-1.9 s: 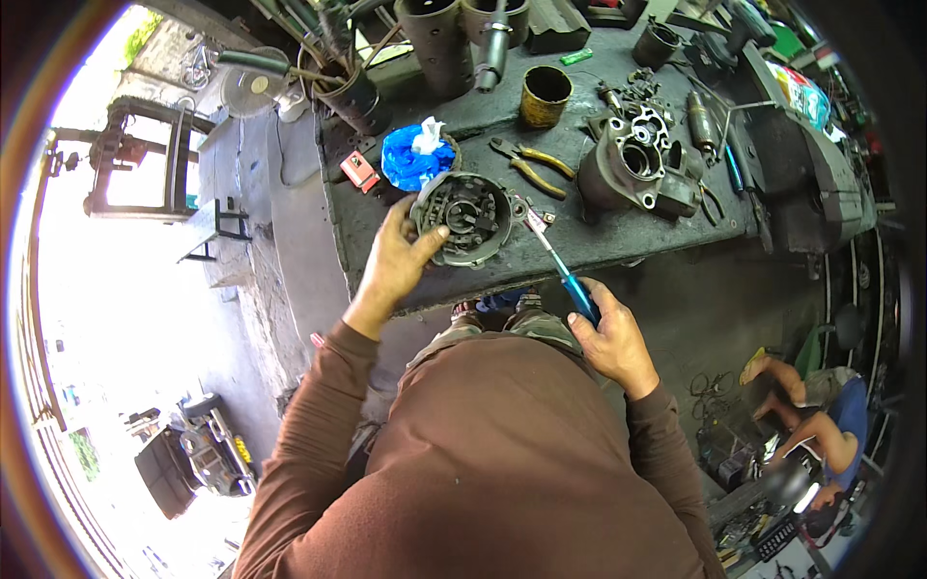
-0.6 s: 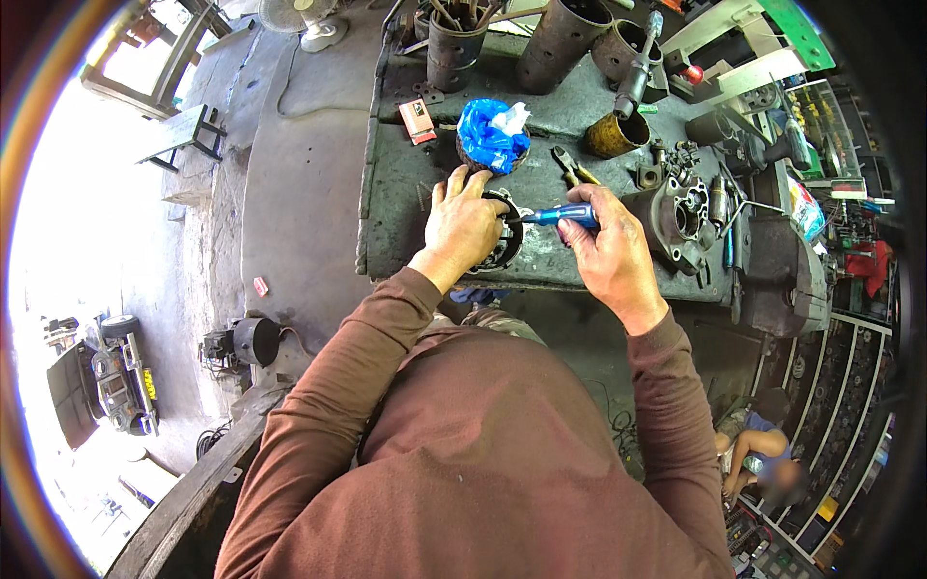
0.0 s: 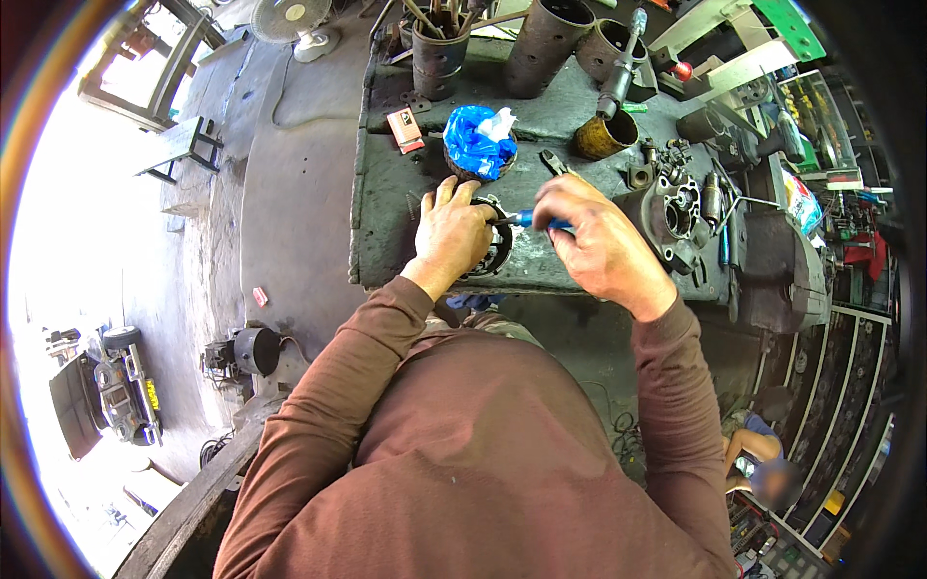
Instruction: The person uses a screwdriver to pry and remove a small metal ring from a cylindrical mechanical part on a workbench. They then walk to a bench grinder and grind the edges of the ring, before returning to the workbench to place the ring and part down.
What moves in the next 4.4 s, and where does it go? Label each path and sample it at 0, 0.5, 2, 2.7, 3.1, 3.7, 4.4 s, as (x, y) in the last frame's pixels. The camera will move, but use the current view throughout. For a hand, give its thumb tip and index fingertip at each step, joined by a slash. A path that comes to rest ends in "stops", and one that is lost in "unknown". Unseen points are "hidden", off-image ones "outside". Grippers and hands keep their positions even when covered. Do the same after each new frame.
round metal motor end housing: (479, 234) (480, 234) (458, 234) hidden hidden hidden (422, 240)
left hand: (485, 230)/(491, 214) (485, 234)/(487, 214) (470, 231)/(469, 217) (454, 206)/(448, 170) (448, 209)/(444, 176) (456, 220)/(463, 188) (447, 219)/(453, 187)
right hand: (548, 225)/(540, 203) (521, 189)/(542, 168) (499, 215)/(501, 165) (452, 182)/(458, 138) (469, 163)/(502, 118) (476, 171)/(485, 137) (480, 167)/(493, 125)

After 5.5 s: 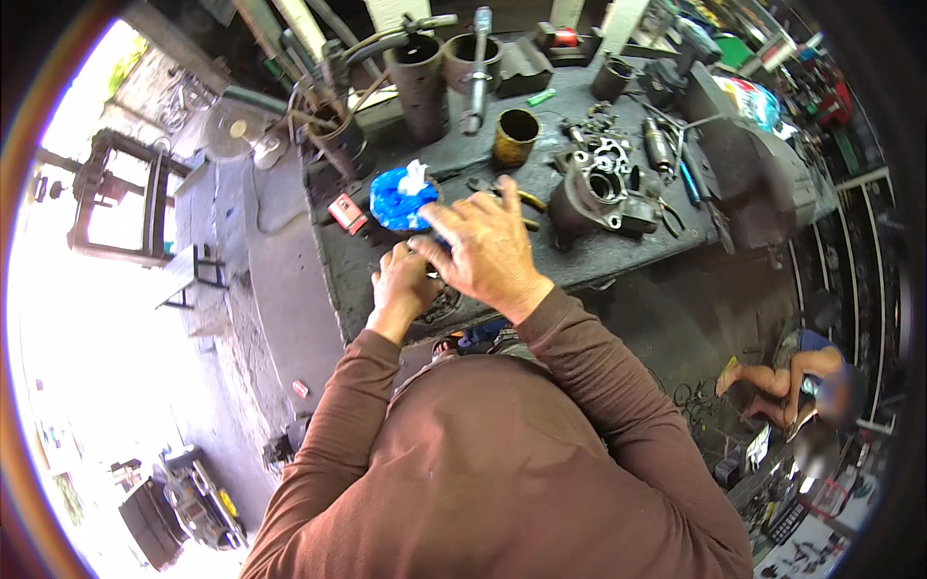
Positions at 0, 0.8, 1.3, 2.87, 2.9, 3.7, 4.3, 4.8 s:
blue-handled screwdriver: hidden (432, 235) (453, 228) (452, 242) (448, 246) (441, 244) (483, 286) (479, 286)
left hand: (438, 282)/(428, 251) (441, 286)/(438, 256) (438, 286)/(439, 259) (437, 286)/(438, 263) (437, 285)/(437, 262) (438, 283)/(433, 267) (444, 309)/(442, 289) (454, 301)/(452, 289)
right hand: (424, 248)/(420, 208) (410, 257)/(407, 219) (434, 234)/(428, 197) (434, 242)/(437, 209) (429, 250)/(433, 214) (449, 242)/(439, 222) (505, 290)/(510, 272) (493, 291)/(497, 271)

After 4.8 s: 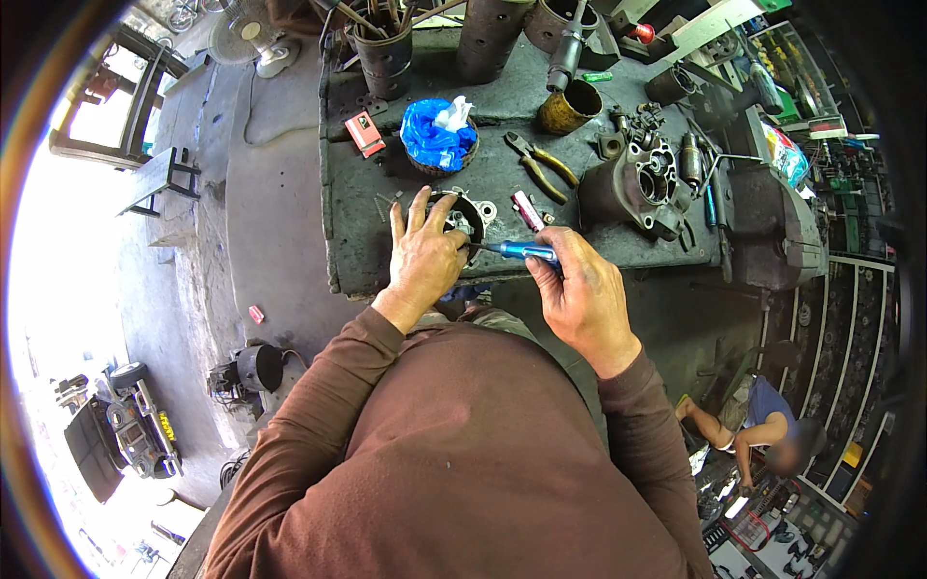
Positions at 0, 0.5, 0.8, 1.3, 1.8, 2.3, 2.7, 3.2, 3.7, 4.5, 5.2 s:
blue-handled screwdriver: (516, 250) (510, 249) (500, 236) (491, 232) (495, 232) (508, 217) (513, 218) (497, 224) (499, 246) (542, 299) (535, 298)
round metal motor end housing: (455, 229) (455, 229) (456, 228) (455, 228) (449, 245) (438, 224) (440, 224) (434, 222) (446, 232) (479, 254) (480, 254)
left hand: (462, 255)/(462, 241) (464, 254)/(464, 241) (466, 252)/(465, 240) (459, 253)/(463, 240) (475, 210)/(487, 196) (492, 213)/(507, 230) (491, 212)/(502, 226) (495, 209)/(503, 232) (432, 208)/(421, 195) (471, 244)/(475, 214) (471, 245)/(475, 214)
right hand: (529, 260)/(540, 239) (523, 258)/(529, 238) (506, 249)/(512, 221) (486, 236)/(494, 183) (504, 222)/(521, 197) (503, 226)/(526, 196) (505, 224)/(524, 201) (488, 230)/(514, 204) (510, 249)/(539, 236) (564, 311)/(569, 329) (557, 308)/(563, 321)

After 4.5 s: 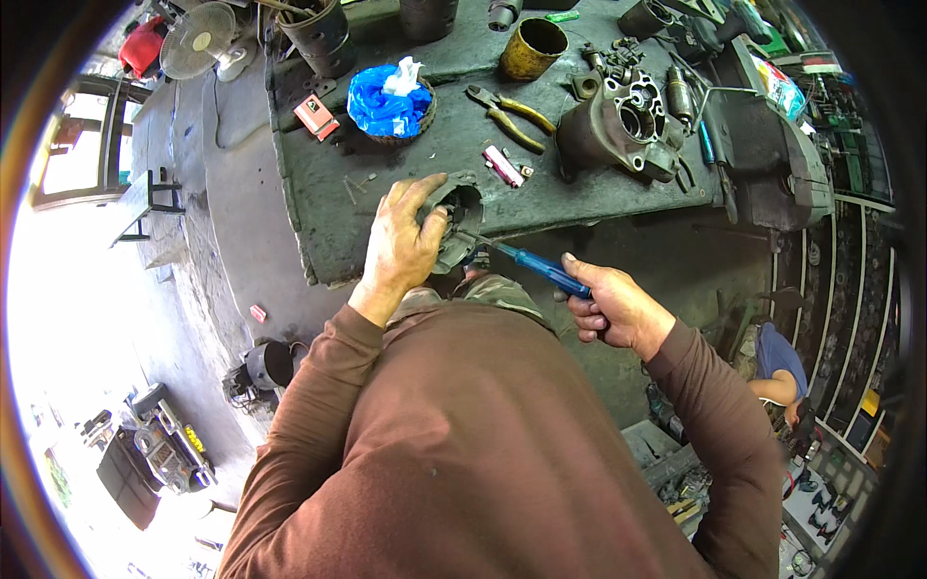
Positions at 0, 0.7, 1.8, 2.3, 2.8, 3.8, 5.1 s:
right hand: (554, 271)/(564, 289) (547, 268)/(556, 281) (546, 282)/(558, 270) (548, 269)/(539, 295) (541, 273)/(537, 288) (546, 264)/(546, 282) (540, 279)/(546, 259)

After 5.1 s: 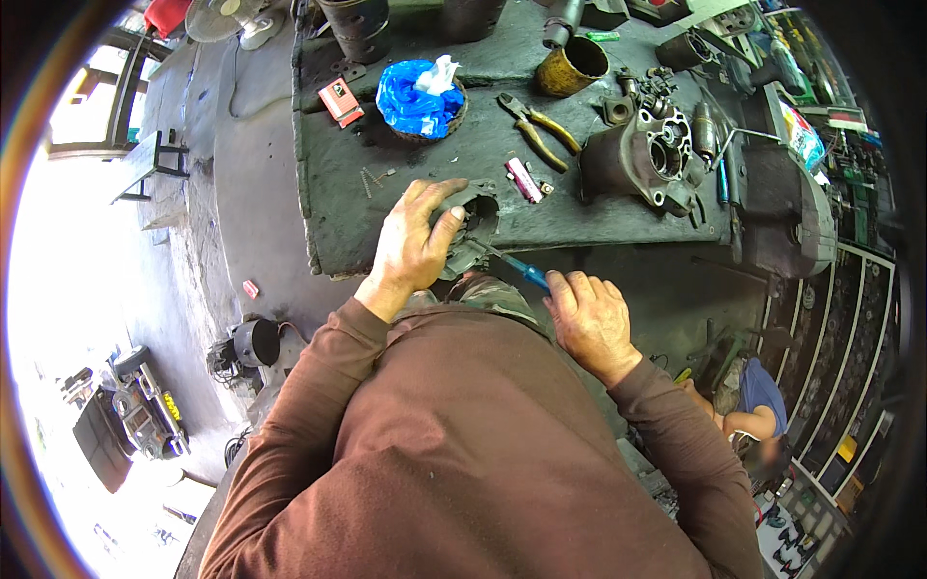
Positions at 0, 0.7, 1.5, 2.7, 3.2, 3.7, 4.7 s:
blue-handled screwdriver: (530, 274) (530, 277) (527, 272) (526, 279) (526, 284) (528, 277) (518, 289)
right hand: (547, 298)/(555, 279) (556, 277)/(548, 285) (549, 292)/(553, 282) (546, 287)/(547, 274) (552, 282)/(542, 298) (554, 277)/(543, 291) (531, 298)/(522, 304)

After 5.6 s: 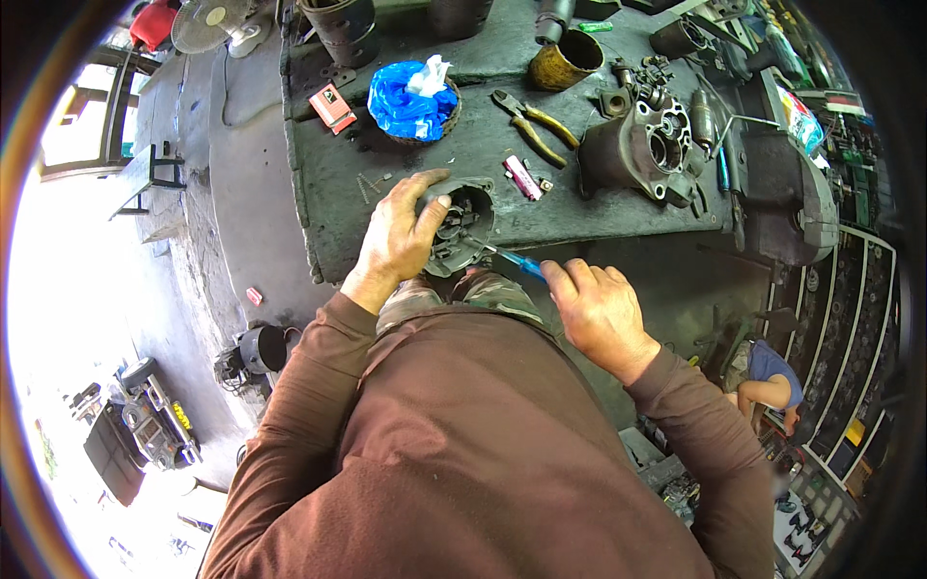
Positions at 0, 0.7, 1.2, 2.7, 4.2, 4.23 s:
blue-handled screwdriver: (526, 265) (520, 267) (523, 279) (538, 228) stops
left hand: (446, 201)/(442, 175) (448, 204)/(445, 175) (458, 218)/(451, 185) (453, 193)/(446, 167) stops
right hand: (555, 304)/(550, 272) (545, 294)/(545, 265) (539, 299)/(547, 288) (554, 246)/(562, 235) stops

